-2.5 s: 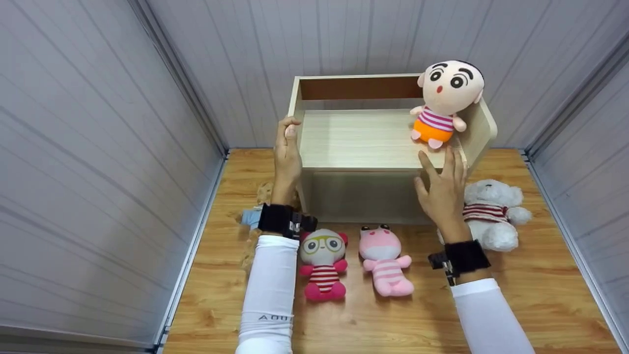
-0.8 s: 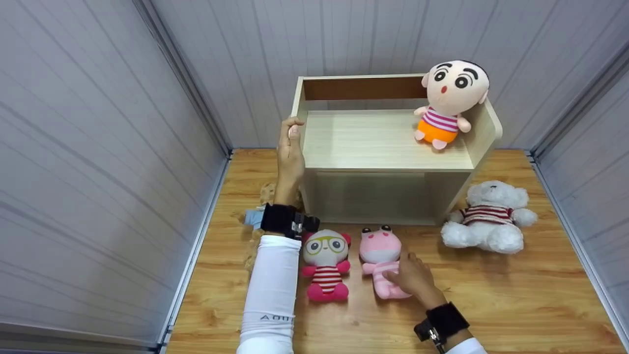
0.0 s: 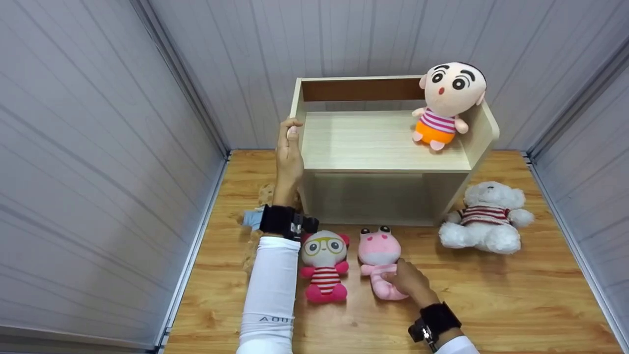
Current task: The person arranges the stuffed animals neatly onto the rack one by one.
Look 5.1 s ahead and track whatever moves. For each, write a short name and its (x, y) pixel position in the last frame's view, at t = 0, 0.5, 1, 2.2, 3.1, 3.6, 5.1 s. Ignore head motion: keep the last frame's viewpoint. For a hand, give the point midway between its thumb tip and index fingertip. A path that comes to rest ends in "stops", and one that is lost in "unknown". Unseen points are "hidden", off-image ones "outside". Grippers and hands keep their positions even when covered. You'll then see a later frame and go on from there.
pink frog plush toy: (381, 262) (381, 262) (381, 262) (381, 264) (389, 238) (394, 224) (413, 138)
right hand: (384, 267) (382, 268) (385, 269) (384, 274) (391, 248) (396, 234) (412, 148)

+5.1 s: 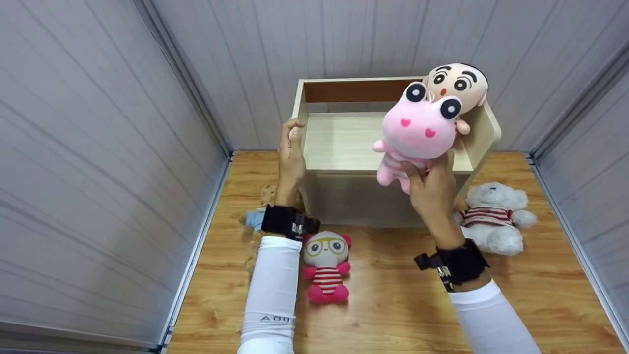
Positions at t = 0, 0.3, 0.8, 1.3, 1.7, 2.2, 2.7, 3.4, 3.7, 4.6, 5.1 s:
pink frog plush toy: (415, 139) (402, 139) (400, 127) (397, 123) (394, 119) (392, 115) (392, 111) (393, 109) stops
right hand: (413, 149) (407, 145) (403, 143) (401, 147) (398, 143) (397, 138) (399, 133) (404, 136) (398, 141) stops

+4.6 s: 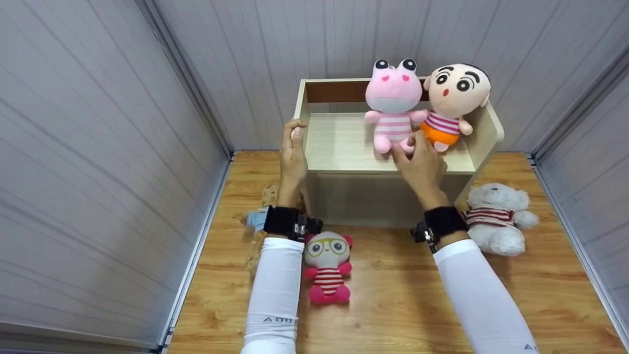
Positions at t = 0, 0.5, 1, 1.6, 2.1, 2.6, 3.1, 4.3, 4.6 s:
right hand: (399, 142) (399, 144) (400, 145) (404, 145) (412, 154) (405, 176) (406, 195) (450, 203) (486, 141)

